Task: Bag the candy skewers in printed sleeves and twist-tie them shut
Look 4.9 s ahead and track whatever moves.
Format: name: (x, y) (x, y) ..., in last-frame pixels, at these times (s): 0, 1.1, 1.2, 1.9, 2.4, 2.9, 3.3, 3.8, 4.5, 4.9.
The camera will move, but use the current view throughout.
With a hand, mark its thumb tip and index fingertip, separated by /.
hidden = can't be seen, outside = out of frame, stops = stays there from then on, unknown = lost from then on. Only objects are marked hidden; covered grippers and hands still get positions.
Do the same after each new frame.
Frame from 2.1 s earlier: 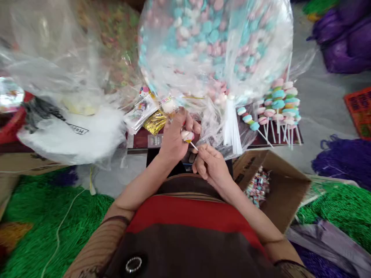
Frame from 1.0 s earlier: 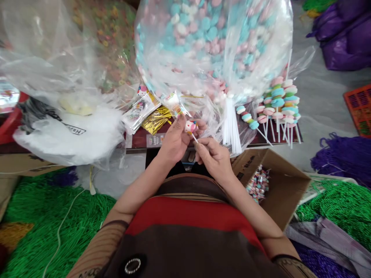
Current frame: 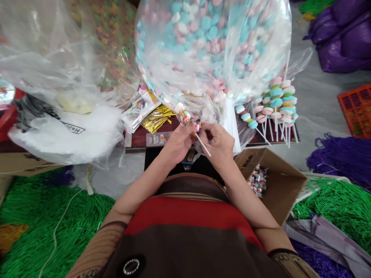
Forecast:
white candy skewer in printed sleeve: (187, 119) (198, 121) (204, 121) (232, 122) (226, 126) (203, 121) (183, 116) (183, 127) (182, 128) (187, 135)
left hand: (195, 118)/(196, 119) (199, 137)/(200, 119) (199, 140)/(201, 123) (184, 135)/(188, 131) (192, 137)/(196, 137) (202, 126)/(197, 109) (186, 112)/(182, 107) (165, 98)/(173, 103) (173, 104)/(174, 104) (183, 108)/(182, 108)
right hand: (201, 130)/(197, 132) (204, 127)/(201, 122) (205, 121)/(202, 118) (227, 112)/(220, 115) (218, 119)/(211, 119) unknown

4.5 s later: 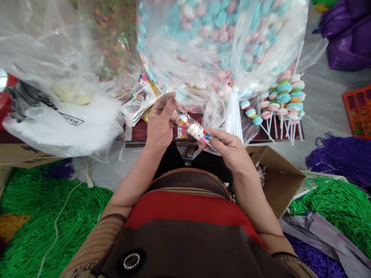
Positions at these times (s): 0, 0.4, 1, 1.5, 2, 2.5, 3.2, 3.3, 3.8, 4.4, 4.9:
white candy skewer in printed sleeve: (184, 122) (189, 130) (189, 136) (190, 136) (186, 129) (195, 119) (202, 113) (200, 111) (220, 124) (210, 115) (131, 89)
left hand: (176, 96)/(176, 96) (186, 100)/(185, 101) (195, 108)/(193, 112) (194, 110)/(194, 113) (182, 101)/(184, 99) (184, 104)/(185, 94) (205, 130)/(209, 137) (207, 131)/(208, 135) (220, 143)/(206, 145) (202, 134)/(198, 136) (137, 101)/(143, 113)
right hand: (205, 139)/(199, 131) (198, 144)/(194, 134) (194, 147)/(189, 139) (193, 144)/(190, 137) (198, 137)/(190, 131) (194, 134)/(196, 145) (196, 151)/(192, 153) (207, 144)/(204, 145) (222, 115)/(214, 105) (199, 107)/(197, 104) (175, 108)/(171, 109)

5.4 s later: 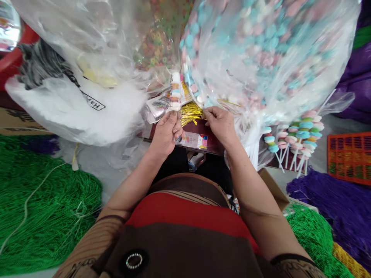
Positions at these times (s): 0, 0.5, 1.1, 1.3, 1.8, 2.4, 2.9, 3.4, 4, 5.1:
white candy skewer in printed sleeve: (176, 93) (201, 103) (218, 109) (228, 119) (230, 117) (219, 104) (227, 111) (238, 126) (233, 115) (237, 113)
gold twist tie: hidden (208, 119) (209, 129) (212, 135) (216, 138) (223, 126) (219, 130) (218, 143) (219, 133) (221, 133)
left hand: (178, 104)/(179, 117) (200, 120)/(200, 126) (207, 122)/(207, 136) (212, 131)/(211, 145) (217, 131)/(216, 147) (213, 120)/(209, 130) (220, 125)/(209, 137) (221, 136)/(216, 149) (222, 129)/(217, 141) (222, 132)/(224, 111)
right hand: (206, 112)/(202, 115) (215, 115)/(213, 120) (212, 127)/(211, 132) (215, 132)/(211, 132) (219, 135)/(209, 135) (233, 128)/(225, 127) (222, 131)/(216, 134) (222, 137)/(215, 137) (221, 130)/(218, 139) (220, 134)/(217, 138)

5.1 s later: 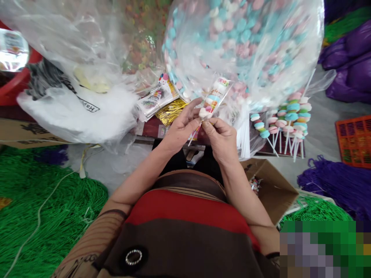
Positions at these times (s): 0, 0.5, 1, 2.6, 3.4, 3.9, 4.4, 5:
white candy skewer in printed sleeve: (213, 100) (199, 124) (196, 146) hidden hidden hidden hidden hidden
clear printed sleeve: (163, 131) hidden hidden (188, 131) (208, 139) (207, 141) (210, 137) (199, 126)
blue candy skewer: (260, 126) (260, 126) (260, 126) (260, 126) (260, 126) (260, 126) (260, 126) (280, 122)
left hand: (202, 119)/(203, 100) (188, 117)/(203, 156) (188, 108)/(194, 143) (191, 125)/(187, 128) (206, 138)/(199, 141) (212, 135)/(200, 142) (207, 134)/(206, 138) (201, 124)/(197, 129)

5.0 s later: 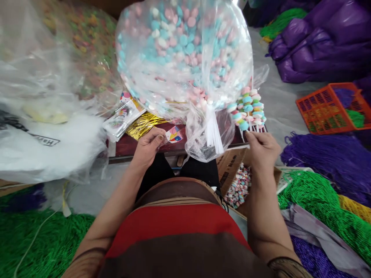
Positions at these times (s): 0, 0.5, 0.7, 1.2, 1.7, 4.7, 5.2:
clear printed sleeve: (169, 136) (173, 141) (174, 144) (176, 144) (182, 146) (163, 131) (165, 132)
blue candy skewer: (238, 117) (207, 145) (204, 145) (214, 142) (211, 110) (204, 131) (199, 139)
left hand: (164, 136)/(166, 139) (166, 141)/(169, 142) (168, 142)/(170, 144) (171, 142)/(174, 143) (175, 144)/(178, 143) (144, 121)/(149, 125) (149, 124)/(153, 128)
right hand: (245, 132)/(244, 132) (224, 148)/(222, 147) (222, 148)/(220, 147) (231, 144)/(230, 143) (195, 141)/(194, 140) (218, 145)/(213, 143) (216, 146)/(212, 143)

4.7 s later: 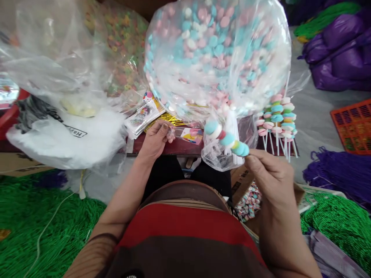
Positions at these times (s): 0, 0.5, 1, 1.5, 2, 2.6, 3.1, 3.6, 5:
clear printed sleeve: (184, 134) (185, 135) (185, 140) (184, 144) (180, 136) (181, 132) (172, 116) (175, 128) (155, 118)
blue candy skewer: (227, 139) (220, 147) (214, 150) (211, 153) (205, 147) (200, 143) (195, 141) (192, 142) (177, 136)
left hand: (167, 123)/(169, 126) (171, 126)/(173, 129) (171, 128)/(172, 132) (176, 133)/(175, 138) (148, 133)/(179, 122) (192, 131)/(192, 134) (196, 142)/(194, 133) (182, 114)/(183, 124) (144, 101)/(154, 105)
right hand: (243, 157)/(236, 153) (239, 157)/(235, 153) (234, 158)/(231, 159) (231, 159)/(227, 159) (222, 160)/(218, 161) (215, 156)/(210, 157) (208, 156)/(204, 154) (208, 154)/(203, 156) (203, 157)/(200, 166)

